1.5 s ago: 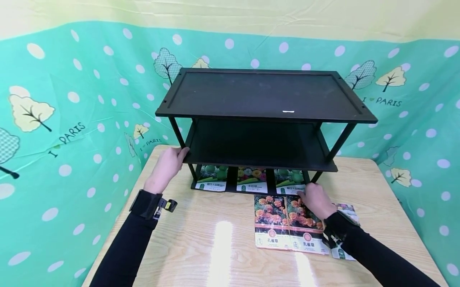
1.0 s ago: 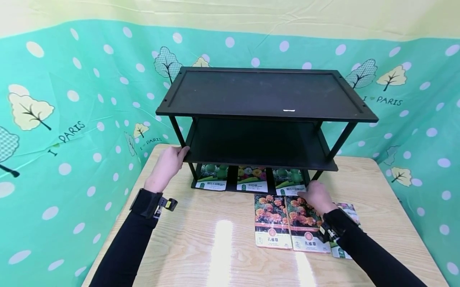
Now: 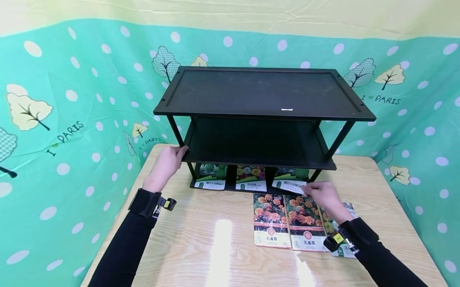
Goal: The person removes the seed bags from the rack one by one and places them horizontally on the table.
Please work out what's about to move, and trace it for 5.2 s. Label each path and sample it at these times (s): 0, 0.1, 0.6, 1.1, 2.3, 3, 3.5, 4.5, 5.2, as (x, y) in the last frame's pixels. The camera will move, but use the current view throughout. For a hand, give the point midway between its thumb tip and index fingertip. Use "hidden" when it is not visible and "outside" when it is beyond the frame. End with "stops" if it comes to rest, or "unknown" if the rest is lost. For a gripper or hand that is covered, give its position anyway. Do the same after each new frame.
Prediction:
green gourd seed bag: (290, 178) (288, 178) (257, 201) (246, 215) (235, 216) stops
right hand: (305, 191) (302, 192) (273, 224) (261, 239) (251, 239) (262, 234) (270, 239) (286, 211) (276, 187)

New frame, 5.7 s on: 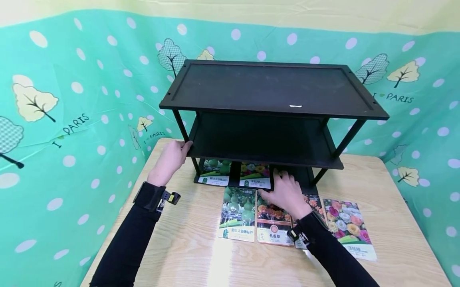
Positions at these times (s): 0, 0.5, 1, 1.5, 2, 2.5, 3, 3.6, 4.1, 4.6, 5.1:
multicolored flower seed bag: (255, 173) (255, 173) (254, 173) (254, 173) (256, 170) (238, 176) (224, 195) (209, 212) (206, 208) stops
right hand: (269, 182) (266, 184) (267, 186) (269, 184) (267, 180) (250, 194) (233, 215) (223, 230) (219, 225) (219, 223) (223, 211)

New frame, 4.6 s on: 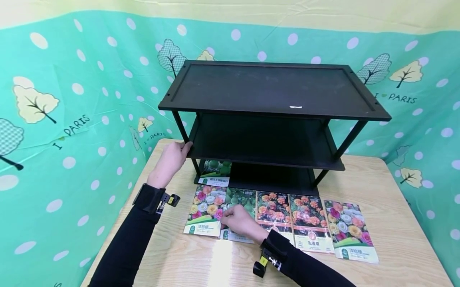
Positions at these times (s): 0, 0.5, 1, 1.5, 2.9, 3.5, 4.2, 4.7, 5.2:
green gourd seed bag: (216, 171) (216, 171) (216, 171) (216, 171) (216, 171) (214, 173) (217, 174) (215, 188) (190, 207)
right hand: (219, 225) (224, 212) (231, 202) (243, 213) (224, 186) (227, 183) (230, 181) (227, 202) (203, 219)

